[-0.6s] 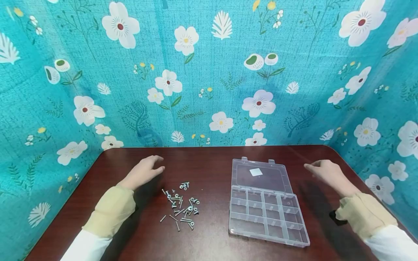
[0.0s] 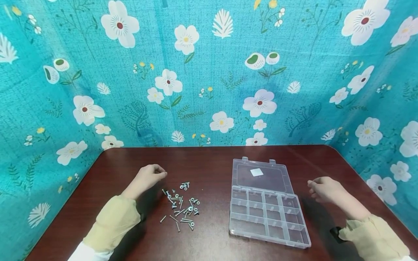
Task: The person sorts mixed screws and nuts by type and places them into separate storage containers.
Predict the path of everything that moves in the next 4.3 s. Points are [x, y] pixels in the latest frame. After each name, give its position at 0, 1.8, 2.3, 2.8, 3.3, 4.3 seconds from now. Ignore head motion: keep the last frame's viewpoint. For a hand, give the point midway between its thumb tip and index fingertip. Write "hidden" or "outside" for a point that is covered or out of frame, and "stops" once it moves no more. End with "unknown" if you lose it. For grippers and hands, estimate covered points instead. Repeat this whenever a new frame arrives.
short silver screw: [196, 212] [196, 212] [199, 211] [201, 210] [211, 210] [238, 192]
left hand: [168, 174] [192, 201] [202, 211] [201, 214] [214, 212] [240, 193]
right hand: [314, 185] [304, 207] unknown

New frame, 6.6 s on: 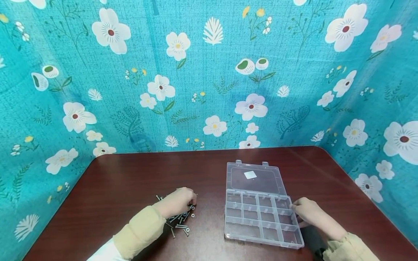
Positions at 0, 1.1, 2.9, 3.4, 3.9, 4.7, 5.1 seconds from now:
short silver screw: [193, 202] [211, 203] [236, 201] stops
left hand: [194, 206] [213, 204] [216, 192] [197, 188] [190, 189] [188, 193] [196, 192]

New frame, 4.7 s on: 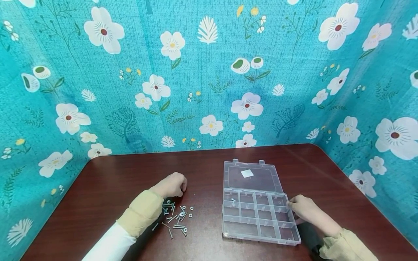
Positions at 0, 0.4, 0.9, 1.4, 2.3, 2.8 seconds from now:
short silver screw: [183, 191] [191, 191] [209, 190] [225, 190] [231, 200] [231, 200]
left hand: [185, 193] [194, 192] [212, 193] [228, 193] [218, 203] [207, 203]

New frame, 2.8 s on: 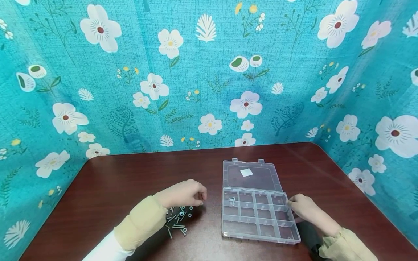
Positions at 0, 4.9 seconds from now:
left hand: [207, 203] [220, 188]

